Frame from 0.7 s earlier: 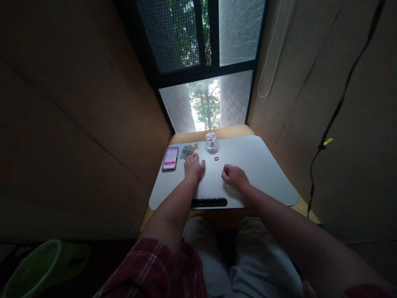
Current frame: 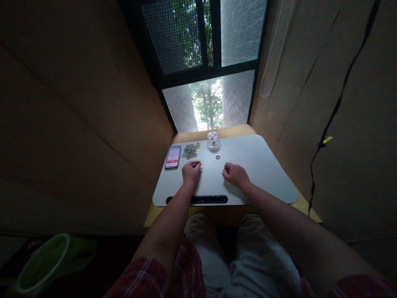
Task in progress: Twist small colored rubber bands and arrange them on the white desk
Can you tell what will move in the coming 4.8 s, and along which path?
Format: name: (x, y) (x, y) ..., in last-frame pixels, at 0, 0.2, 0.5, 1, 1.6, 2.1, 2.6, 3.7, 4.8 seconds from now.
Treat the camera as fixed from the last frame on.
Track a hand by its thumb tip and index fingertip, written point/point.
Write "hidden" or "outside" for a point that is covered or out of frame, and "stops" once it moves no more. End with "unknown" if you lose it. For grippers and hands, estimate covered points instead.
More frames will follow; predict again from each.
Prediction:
yellow rubber band: (200, 165) (210, 171) (219, 172) (220, 175) stops
left hand: (200, 164)/(199, 163) (210, 171)/(207, 170) (216, 174)/(216, 172) (217, 178)/(218, 175) (219, 177)/(218, 175) stops

